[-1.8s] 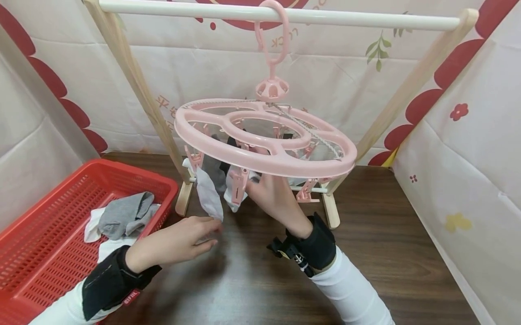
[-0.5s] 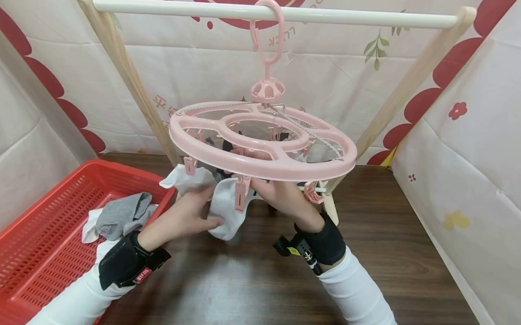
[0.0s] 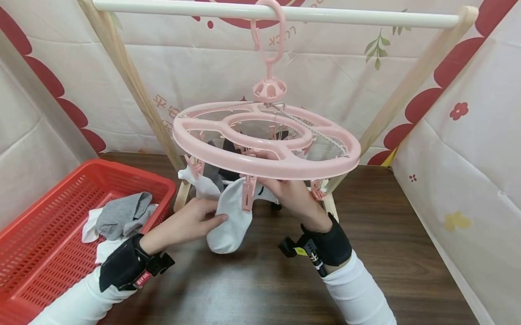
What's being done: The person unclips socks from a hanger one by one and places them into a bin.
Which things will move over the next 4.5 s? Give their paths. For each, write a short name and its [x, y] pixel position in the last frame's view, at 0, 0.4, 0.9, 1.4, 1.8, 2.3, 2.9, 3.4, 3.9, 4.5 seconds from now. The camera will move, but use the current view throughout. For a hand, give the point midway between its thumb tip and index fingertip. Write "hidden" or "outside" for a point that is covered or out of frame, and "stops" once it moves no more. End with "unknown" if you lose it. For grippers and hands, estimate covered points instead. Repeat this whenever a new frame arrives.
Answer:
pink round clip hanger: [267, 136] [272, 136] [277, 132] [263, 133] stops
white sock with black logo: [232, 215] [229, 220] [215, 229] [211, 231] [208, 232] [195, 227] [152, 218] [114, 209] [108, 237] [108, 237]
left hand: [237, 217] [233, 222] [222, 227] [217, 230] [214, 230] [201, 226] [156, 218] [113, 209] [97, 212] [127, 212]
right hand: [256, 163] [269, 161] [274, 163] [278, 173] [275, 187] [277, 200] [279, 208] [279, 210] [279, 213] [281, 217]

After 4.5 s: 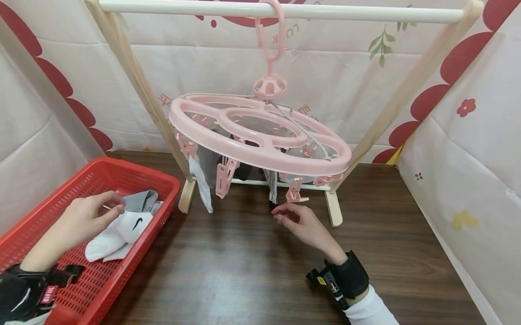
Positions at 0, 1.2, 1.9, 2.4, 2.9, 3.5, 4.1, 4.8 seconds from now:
pink round clip hanger: [261, 130] [261, 130] [261, 130] hidden hidden [259, 133] [250, 131] [248, 127]
plain white sock: hidden hidden hidden [309, 179] [309, 179] [309, 179] [309, 179] [251, 243]
left hand: [133, 209] [196, 204] [213, 225] [226, 237] [230, 240] [238, 238] [259, 226] [266, 230]
right hand: [284, 215] [291, 218] [332, 169] unknown

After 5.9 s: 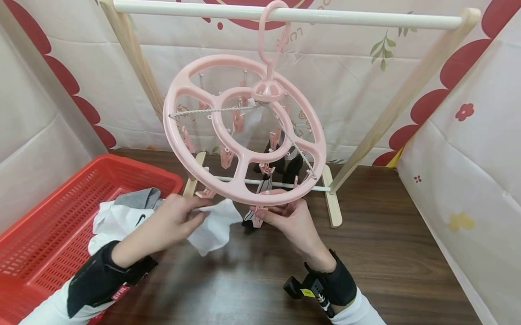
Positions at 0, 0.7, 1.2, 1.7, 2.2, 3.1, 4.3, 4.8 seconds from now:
plain white sock: [213, 226] [134, 200] [132, 211] stops
left hand: [221, 210] [127, 178] [127, 182] [162, 190] [178, 196] [189, 200] [204, 212] [225, 222]
right hand: [266, 203] [269, 208] [268, 211] [272, 226] [300, 227] [335, 171] [310, 185] [296, 205]

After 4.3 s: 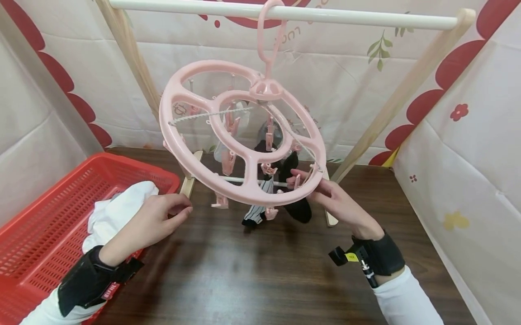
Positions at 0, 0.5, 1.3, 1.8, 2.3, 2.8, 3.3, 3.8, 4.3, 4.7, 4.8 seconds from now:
pink round clip hanger: [247, 128] [244, 127] [237, 123] [249, 121] stops
black sock: [299, 208] [299, 208] [246, 234] [239, 236] [232, 238] [215, 224] [175, 202] [104, 190] [78, 183] [73, 236] [73, 236]
left hand: [201, 211] [222, 221] [250, 231] [237, 224] [232, 229] [211, 218] [170, 200] [86, 184] [62, 177] [112, 186] [126, 192]
right hand: [307, 183] [294, 203] [254, 215] [244, 209] [253, 201] [254, 207] [253, 209] [251, 211] stops

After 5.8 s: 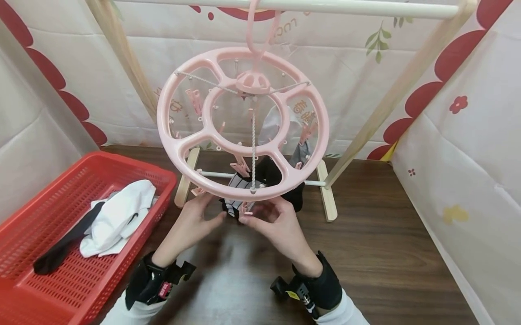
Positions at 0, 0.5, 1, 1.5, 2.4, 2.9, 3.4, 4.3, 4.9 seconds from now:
pink round clip hanger: [245, 118] [246, 119] [239, 121] [244, 121] [247, 125] [252, 123] [246, 126] stops
white sock with black stripes: [238, 194] [244, 193] [243, 202] [242, 209] [231, 210] [206, 201] [164, 186] [117, 214] [117, 214]
left hand: [232, 200] [245, 188] unknown
right hand: [252, 207] [265, 175] [247, 168] [250, 169] [261, 170] [262, 171] [277, 169] [279, 174] [274, 178]

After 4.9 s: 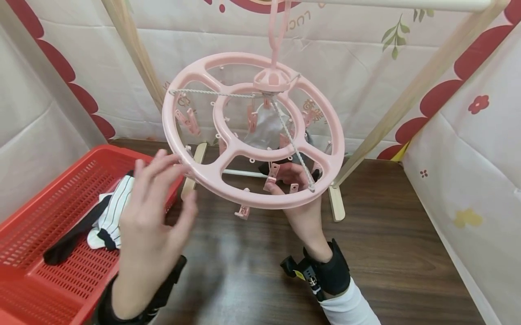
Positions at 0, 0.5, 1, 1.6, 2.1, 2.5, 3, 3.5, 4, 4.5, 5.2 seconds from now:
pink round clip hanger: [256, 125] [260, 124] [254, 120] [251, 114] [252, 112] [255, 116] [259, 116] [261, 110] [256, 104] [269, 108] [270, 109]
left hand: [196, 178] [277, 201] [249, 197] [221, 172] [213, 160] [213, 159] [249, 188] [242, 174] [221, 162] [215, 150] [222, 165]
right hand: [282, 177] [285, 176] [296, 190] [354, 159] [333, 154] [324, 174] [293, 184] [294, 175] [311, 176] [275, 190] [274, 191]

